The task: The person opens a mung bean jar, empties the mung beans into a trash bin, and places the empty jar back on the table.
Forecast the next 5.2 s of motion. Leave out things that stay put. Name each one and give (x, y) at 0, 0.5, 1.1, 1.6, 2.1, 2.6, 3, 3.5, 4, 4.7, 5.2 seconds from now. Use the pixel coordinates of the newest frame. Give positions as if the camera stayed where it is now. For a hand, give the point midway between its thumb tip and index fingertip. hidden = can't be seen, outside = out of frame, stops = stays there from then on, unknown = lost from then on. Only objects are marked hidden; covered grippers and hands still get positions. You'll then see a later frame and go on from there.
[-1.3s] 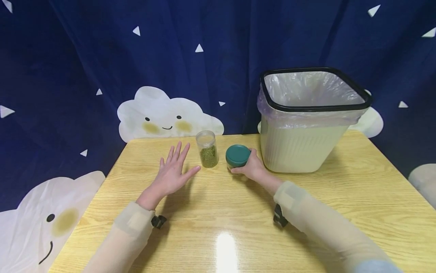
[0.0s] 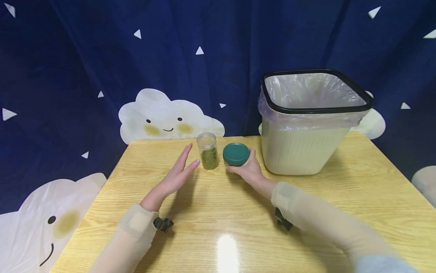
clear wide jar of mung beans: (236, 161) (238, 154) (248, 150) (253, 150) (256, 149) (258, 147) (256, 148) (255, 151) (256, 153) stops
dark green jar lid: (236, 153) (236, 146) (240, 144) (242, 144) (243, 144) (244, 142) (241, 144) (239, 148) (240, 150) (236, 153) (238, 151)
right hand: (238, 158) (239, 151) (244, 148) (248, 149) (251, 148) (253, 147) (250, 148) (248, 153) (248, 154) (244, 157) (247, 155)

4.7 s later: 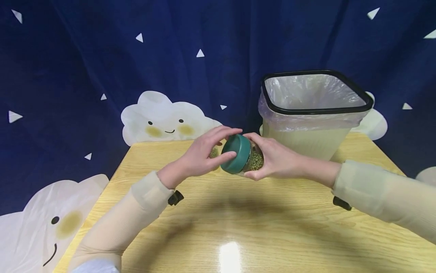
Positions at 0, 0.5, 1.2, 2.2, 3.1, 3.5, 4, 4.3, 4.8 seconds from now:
left hand: (241, 142) (243, 150) (244, 151) (243, 151) (244, 150) (242, 152) (244, 152) stops

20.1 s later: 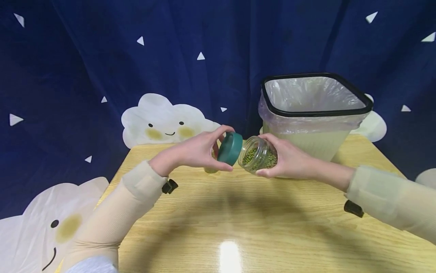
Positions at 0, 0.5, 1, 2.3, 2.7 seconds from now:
clear wide jar of mung beans: (258, 155) (265, 157) (271, 156) (291, 148) (312, 130)
dark green jar lid: (230, 149) (219, 176) (211, 194) (204, 198) (204, 198)
left hand: (236, 151) (222, 178) (214, 191) (227, 184) (255, 136)
right hand: (258, 156) (265, 157) (272, 156) (292, 146) (312, 129)

